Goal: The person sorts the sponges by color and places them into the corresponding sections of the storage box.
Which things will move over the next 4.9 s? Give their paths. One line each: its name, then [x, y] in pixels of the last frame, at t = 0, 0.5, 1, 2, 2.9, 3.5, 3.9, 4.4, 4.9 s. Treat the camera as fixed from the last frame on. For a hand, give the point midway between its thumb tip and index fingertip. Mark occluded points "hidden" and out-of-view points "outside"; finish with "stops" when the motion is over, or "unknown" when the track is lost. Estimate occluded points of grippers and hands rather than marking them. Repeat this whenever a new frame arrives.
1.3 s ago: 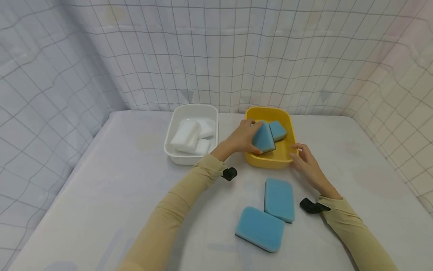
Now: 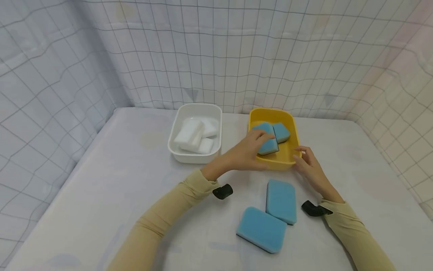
left hand: [264, 151] [264, 163] [263, 175] [257, 207] [251, 228] [250, 235] stops

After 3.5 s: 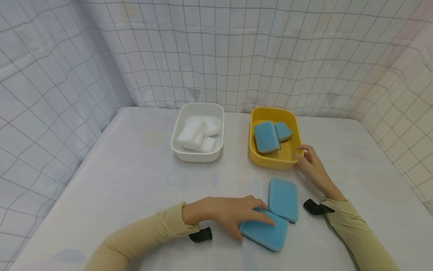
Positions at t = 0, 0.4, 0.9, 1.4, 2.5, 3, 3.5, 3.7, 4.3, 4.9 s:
blue sponge: [265, 228] [264, 228] [264, 228] [264, 228] [265, 218] [267, 198] [267, 183] [268, 178] [270, 169] [270, 159]
left hand: [252, 233] [251, 231] [253, 231] [252, 231] [251, 220] [254, 200] [255, 186] [257, 181] [259, 172] [260, 162]

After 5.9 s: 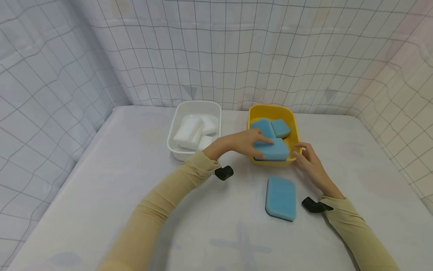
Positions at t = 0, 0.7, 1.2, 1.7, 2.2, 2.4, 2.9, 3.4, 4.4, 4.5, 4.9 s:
left hand: [261, 150] [261, 145] [262, 146] [262, 147] [263, 147] [263, 146] [264, 148] [266, 154] [272, 181] [273, 185] [273, 192]

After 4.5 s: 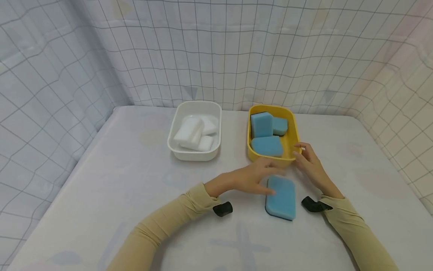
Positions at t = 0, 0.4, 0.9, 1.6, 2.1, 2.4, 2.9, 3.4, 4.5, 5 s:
blue sponge: [281, 197] [281, 197] [281, 197] [281, 198] [281, 198] [282, 199] [282, 195] [284, 187] [282, 154] [280, 143]
left hand: [273, 184] [272, 191] [270, 199] [272, 201] [273, 200] [272, 199] [273, 196] [274, 189] [272, 156] [270, 145]

